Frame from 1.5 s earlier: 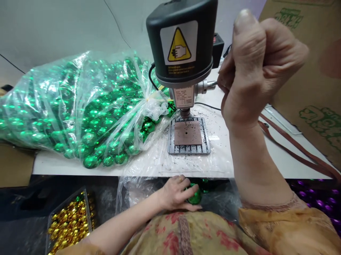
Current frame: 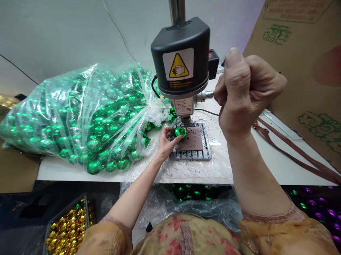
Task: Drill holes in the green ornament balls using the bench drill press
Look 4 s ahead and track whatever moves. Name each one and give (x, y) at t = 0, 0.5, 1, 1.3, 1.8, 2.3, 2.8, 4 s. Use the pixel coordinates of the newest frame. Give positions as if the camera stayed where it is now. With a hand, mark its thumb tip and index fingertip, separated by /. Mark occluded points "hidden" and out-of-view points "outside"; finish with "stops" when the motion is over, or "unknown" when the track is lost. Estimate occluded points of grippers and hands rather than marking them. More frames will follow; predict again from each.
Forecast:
green ornament ball: (180, 132) (189, 134) (188, 134) (188, 134) (188, 134) (188, 135) (192, 201) hidden
left hand: (183, 135)/(174, 129) (191, 141)/(185, 129) (193, 141)/(186, 129) (193, 141)/(186, 130) (193, 141)/(186, 130) (192, 140)/(186, 130) (198, 212)/(197, 194) (182, 136)/(179, 128)
right hand: (231, 52)/(221, 97) (234, 45)/(225, 96) (228, 82)/(224, 114) (225, 91)/(223, 121) (220, 103)/(221, 127) (226, 86)/(221, 118) (231, 47)/(220, 94) (232, 52)/(222, 99)

